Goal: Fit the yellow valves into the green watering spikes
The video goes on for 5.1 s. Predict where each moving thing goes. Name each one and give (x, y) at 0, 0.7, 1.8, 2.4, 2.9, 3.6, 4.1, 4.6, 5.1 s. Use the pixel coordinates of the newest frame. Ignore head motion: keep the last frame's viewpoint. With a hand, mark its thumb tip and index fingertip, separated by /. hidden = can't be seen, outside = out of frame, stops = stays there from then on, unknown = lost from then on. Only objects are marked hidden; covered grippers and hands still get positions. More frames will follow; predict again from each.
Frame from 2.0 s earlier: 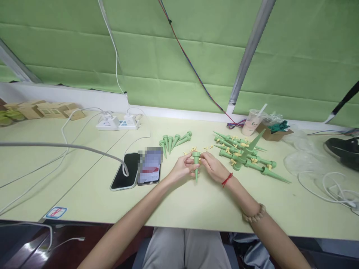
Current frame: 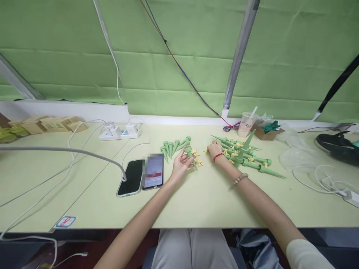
green watering spike: (190, 155) (192, 158) (197, 158) (203, 158) (203, 171) (264, 120) (250, 127) (272, 174) (264, 170)
stack of nested green spikes: (243, 150) (243, 150) (243, 150) (243, 150) (243, 150) (248, 151) (253, 147) (263, 170) (252, 164)
small yellow valve: (208, 152) (197, 153) (203, 159) (210, 157) (233, 146) (274, 127) (273, 159) (272, 180) (264, 176)
left hand: (196, 157)/(189, 146) (196, 158)/(190, 147) (198, 163)/(198, 148) (199, 162)/(202, 149) (194, 171)/(206, 165) (240, 159)/(231, 137) (240, 155)/(239, 148) (233, 164)/(241, 164) (222, 154)/(227, 150)
right hand: (208, 146)/(208, 152) (199, 153)/(197, 153) (204, 154)/(208, 167) (209, 152)/(213, 165) (202, 162)/(209, 172) (278, 106)/(271, 105) (251, 119)/(250, 120) (284, 176)/(283, 171) (273, 172)/(273, 170)

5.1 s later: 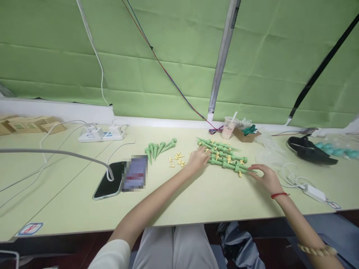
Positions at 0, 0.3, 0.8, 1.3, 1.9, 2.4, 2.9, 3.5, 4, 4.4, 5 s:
green watering spike: (171, 143) (172, 142) (172, 141) (163, 150) (169, 151) (176, 157) (177, 156) (179, 154) (179, 151) (182, 157) (179, 158)
small yellow valve: hidden hidden hidden hidden (183, 159) (188, 153) (189, 149) (190, 156) (191, 154) (189, 155) (185, 156)
left hand: (204, 155)/(209, 152) (174, 145)/(175, 144) (174, 143)/(174, 137) (163, 144)/(168, 147) (168, 150)/(173, 148) (176, 154)/(181, 153) (178, 154)/(183, 152) (179, 157)/(178, 154) (173, 153)/(173, 152) (186, 163)/(188, 158) (187, 167)/(180, 149)
right hand: (247, 171)/(248, 170) (218, 169)/(217, 169) (199, 164)/(192, 161) (185, 156)/(183, 156) (186, 160)/(184, 160) (189, 150)/(185, 147) (187, 154)/(186, 148) (188, 155)/(190, 147) (191, 150)/(190, 146) (185, 154)/(184, 148) (185, 156)/(185, 151)

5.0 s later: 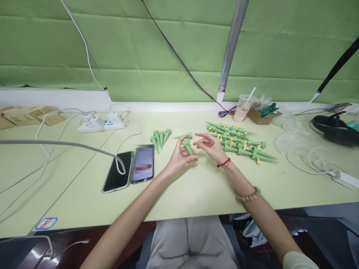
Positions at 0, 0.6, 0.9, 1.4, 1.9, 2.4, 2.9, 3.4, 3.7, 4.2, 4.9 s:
small yellow valve: (195, 144) (192, 146) (192, 146) (192, 146) (192, 146) (193, 146) (193, 151) (195, 151) (192, 148) (192, 149) (192, 152)
left hand: (199, 157)/(188, 136) (197, 153)/(190, 138) (196, 154)/(190, 138) (195, 153)/(188, 137) (195, 153)/(189, 138) (194, 152)/(190, 138) (191, 150)/(192, 141) (193, 151)/(193, 142) (190, 146)/(192, 147) (192, 148)/(192, 144) (193, 150)/(192, 145)
right hand: (196, 144)/(195, 138) (193, 147)/(200, 147) (193, 147)/(200, 147) (193, 146)/(200, 147) (193, 146)/(200, 147) (192, 146)/(198, 148) (194, 146)/(195, 157) (193, 146)/(196, 156) (191, 149)/(193, 156) (194, 145)/(197, 158) (192, 147)/(192, 158)

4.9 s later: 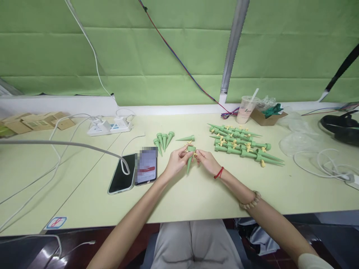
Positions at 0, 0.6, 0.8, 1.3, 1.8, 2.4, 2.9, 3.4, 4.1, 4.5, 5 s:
green watering spike: (190, 156) (188, 151) (180, 145) (184, 148) (187, 148) (190, 150) (193, 150) (191, 152) (193, 157) (194, 159) (207, 150)
small yellow valve: (195, 154) (193, 148) (183, 140) (188, 144) (190, 144) hidden hidden hidden hidden hidden hidden
small yellow valve: hidden hidden (194, 154) (196, 153) (200, 141) (195, 146) (200, 150) (196, 151) (199, 155) (199, 158) (206, 143)
left hand: (196, 152)/(195, 147) (189, 146)/(191, 144) (180, 140)/(183, 140) (185, 142)/(187, 142) (188, 144)/(190, 140) (193, 148)/(192, 141) (194, 152)/(194, 142) (194, 152)/(194, 142) (197, 154)/(196, 145) (198, 158)/(196, 147) (205, 146)/(203, 143)
right hand: (195, 149)/(195, 160) (199, 143)/(196, 156) (198, 151)/(199, 149) (197, 155)/(197, 150) (199, 145)/(199, 142) (196, 148)/(198, 147) (201, 141)/(204, 159) (199, 145)/(201, 157) (200, 150)/(203, 159) (201, 155)/(205, 164) (215, 158)/(215, 152)

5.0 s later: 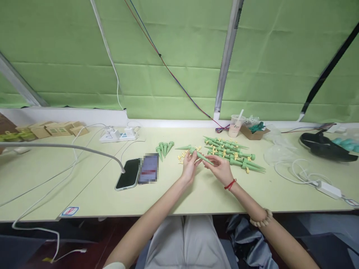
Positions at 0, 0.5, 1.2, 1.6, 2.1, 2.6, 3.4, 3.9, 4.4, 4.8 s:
green watering spike: (200, 155) (209, 160) (208, 159) (208, 154) stops
green watering spike: (185, 148) (186, 147) (188, 146) (176, 145) (167, 146) (177, 150) (183, 152) stops
small yellow valve: (199, 149) (205, 159) hidden hidden hidden hidden hidden hidden hidden hidden
left hand: (198, 151)/(197, 150) (187, 149)/(189, 147) (190, 147)/(188, 146) (178, 145)/(180, 144) (170, 145)/(171, 144) (180, 154)/(182, 149) (187, 156)/(188, 153) (188, 157)/(189, 154) (188, 159)/(184, 162) (188, 160)/(185, 163)
right hand: (204, 161)/(206, 157) (208, 158)/(209, 154) (203, 156)/(202, 155) (190, 155)/(187, 154) (188, 159)/(185, 153) (188, 151)/(187, 149) (189, 153)/(187, 150) (188, 153)/(187, 152) (189, 154)/(187, 153) (187, 155)/(186, 155)

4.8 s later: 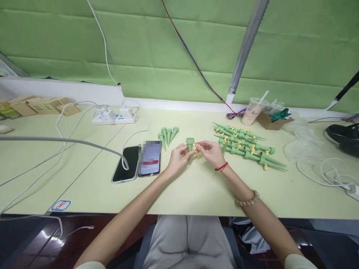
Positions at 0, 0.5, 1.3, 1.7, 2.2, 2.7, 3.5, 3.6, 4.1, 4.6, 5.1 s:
green watering spike: (190, 145) (194, 147) (191, 151) (190, 149) (190, 149) (191, 150) (180, 141) (181, 142) (185, 146) (186, 143) (189, 144)
small yellow valve: (195, 146) (199, 149) (196, 147) (195, 148) (195, 147) (195, 148) (184, 139) (186, 139) (190, 143) (191, 143) hidden
small yellow valve: hidden hidden hidden hidden hidden hidden (192, 154) (195, 150) (200, 143) (205, 142) (196, 146)
left hand: (196, 152)/(192, 155) (199, 154)/(194, 159) (198, 152)/(196, 154) (196, 153)/(197, 152) (196, 155)/(196, 153) (197, 155)/(196, 156) (186, 144)/(185, 142) (188, 145)/(187, 143) (192, 149)/(187, 144) (192, 149)/(185, 142) (195, 151)/(186, 144)
right hand: (195, 146)/(194, 146) (200, 140)/(200, 155) (195, 149)/(196, 150) (193, 150)/(195, 151) (194, 146)/(196, 156) (194, 148)/(195, 154) (192, 155)/(192, 156) (192, 151)/(193, 150) (201, 141)/(198, 140) (204, 138)/(201, 139) (199, 145)/(205, 145)

